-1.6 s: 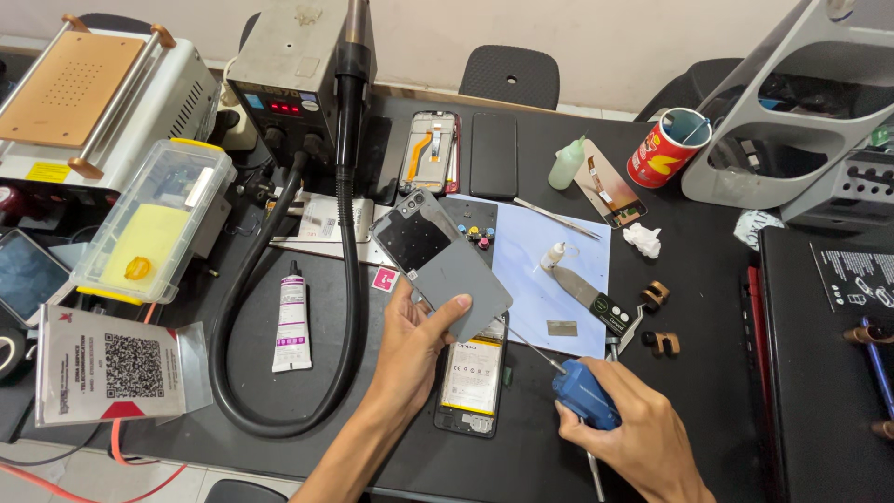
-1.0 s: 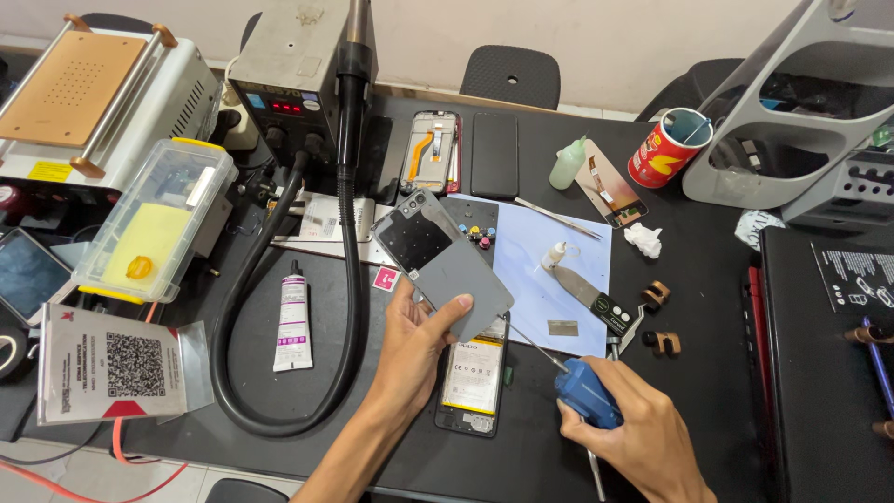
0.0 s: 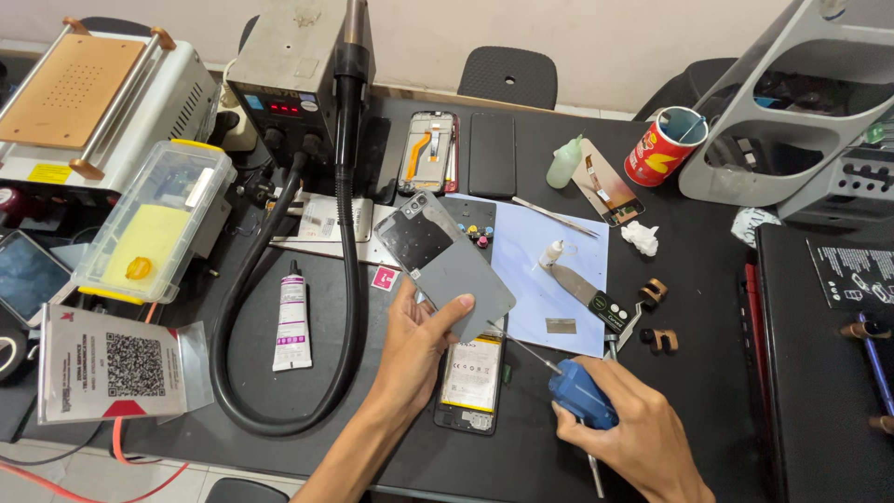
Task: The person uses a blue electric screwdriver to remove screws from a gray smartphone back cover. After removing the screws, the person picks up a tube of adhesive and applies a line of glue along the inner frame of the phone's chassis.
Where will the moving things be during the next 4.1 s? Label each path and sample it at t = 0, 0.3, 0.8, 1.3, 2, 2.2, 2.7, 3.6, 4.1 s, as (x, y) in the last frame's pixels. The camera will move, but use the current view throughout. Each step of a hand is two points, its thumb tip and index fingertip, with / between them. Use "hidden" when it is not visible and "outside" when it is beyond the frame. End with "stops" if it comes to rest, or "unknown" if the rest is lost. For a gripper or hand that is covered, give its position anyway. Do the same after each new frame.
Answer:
gray phone back cover: (444, 265) (527, 333) (584, 396) (606, 418) (625, 429) (624, 429) (625, 428) (630, 428) (632, 432)
blue electric screwdriver: (584, 395) (611, 420) (630, 425) (640, 435) (657, 441) (654, 440) (655, 439) (658, 443) (662, 447)
left hand: (471, 298)/(455, 265) (519, 359)/(520, 313) (519, 352)/(513, 358) (536, 381)/(534, 375) (526, 396)/(521, 386) (521, 397)/(523, 383) (519, 392)/(526, 381) (522, 399)/(527, 381) (509, 377)/(505, 369)
right hand: (556, 408)/(572, 361) (598, 420)/(578, 365) (604, 420)/(584, 391) (612, 458)/(605, 415) (636, 470)/(620, 425) (634, 469)/(619, 425) (635, 472)/(621, 425) (630, 474)/(622, 422) (647, 482)/(630, 424)

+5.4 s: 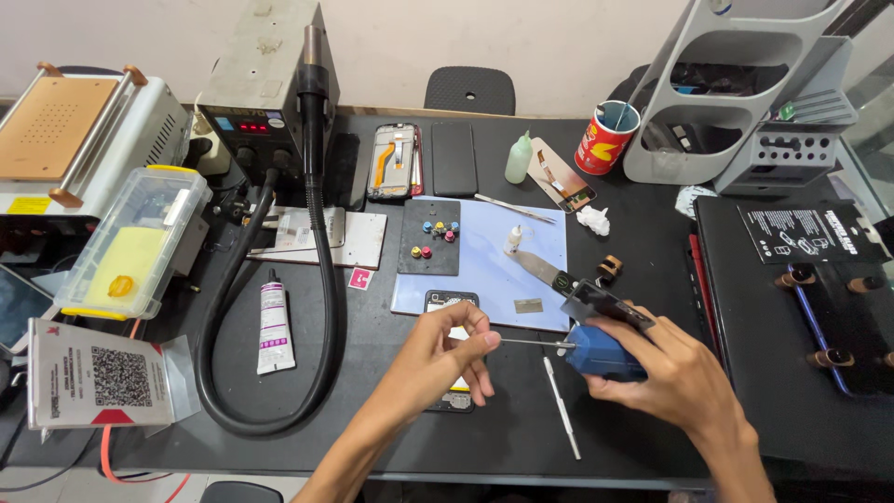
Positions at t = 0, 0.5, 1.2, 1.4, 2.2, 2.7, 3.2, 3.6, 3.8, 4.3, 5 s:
gray phone back cover: (612, 310) (616, 310) (615, 306) (616, 306) (628, 302) (567, 310) (480, 311) (442, 316) (434, 323) stops
blue electric screwdriver: (608, 354) (611, 351) (605, 347) (606, 348) (631, 342) (614, 343) (556, 388) (583, 356) (578, 352) (576, 352) (574, 360)
left hand: (498, 335)/(486, 345) (500, 345)/(488, 354) (500, 360)/(485, 370) (500, 365)/(489, 371) (504, 337)/(506, 336) (535, 350)/(525, 334) (475, 294)/(493, 284) (454, 295)/(464, 268) (450, 305)/(460, 267) stops
right hand: (589, 376)/(598, 318) (595, 367)/(600, 310) (591, 365)/(595, 311) (597, 364)/(599, 312) (612, 359)/(619, 315) (594, 347)/(580, 320) (542, 396)/(520, 380) (561, 372)/(564, 337) (556, 369)/(569, 325) (551, 366)/(568, 327) (552, 381)/(565, 335)

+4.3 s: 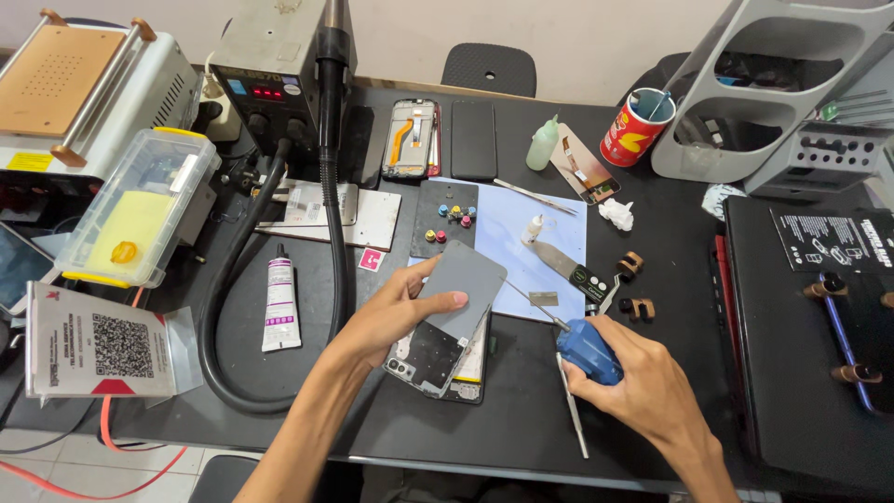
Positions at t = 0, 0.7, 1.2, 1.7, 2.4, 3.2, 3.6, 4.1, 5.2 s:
blue electric screwdriver: (591, 354) (588, 362) (582, 364) (584, 365) (581, 368) (576, 370) (572, 376) (573, 376) (570, 386)
right hand: (564, 366)/(583, 327) (564, 381)/(579, 335) (560, 385)/(571, 341) (566, 387)/(572, 333) (564, 393)/(568, 339) (556, 396)/(560, 344) (552, 402)/(559, 353) (552, 400)/(561, 355) (547, 411)/(550, 364)

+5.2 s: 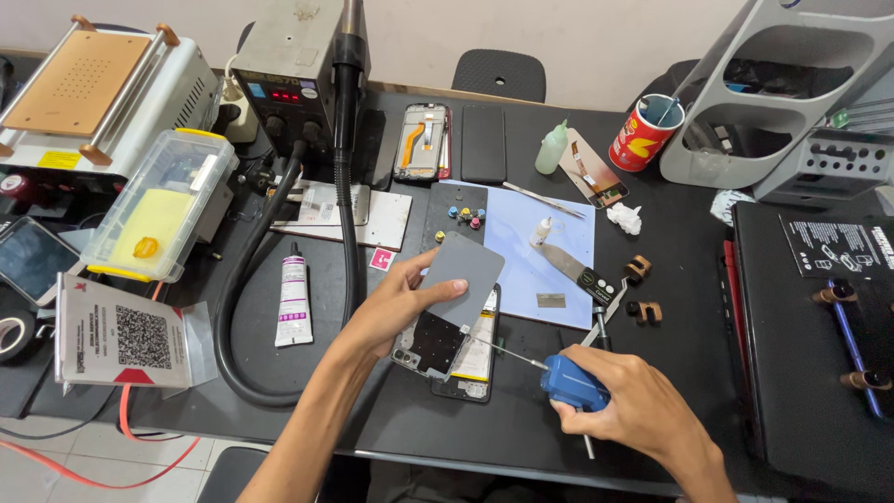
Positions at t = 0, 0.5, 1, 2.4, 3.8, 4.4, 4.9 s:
gray phone back cover: (448, 306) (449, 306) (449, 310) (443, 297) (464, 276) stops
blue electric screwdriver: (576, 384) (576, 387) (593, 363) (600, 357) (582, 370) stops
left hand: (463, 288)/(471, 256) (464, 288)/(472, 257) (468, 293)/(473, 260) (456, 275)/(455, 257) (473, 292)/(466, 234) stops
right hand: (553, 409)/(556, 362) (554, 412)/(558, 369) (568, 384)/(582, 334) (575, 371)/(592, 327) (565, 393)/(569, 339) stops

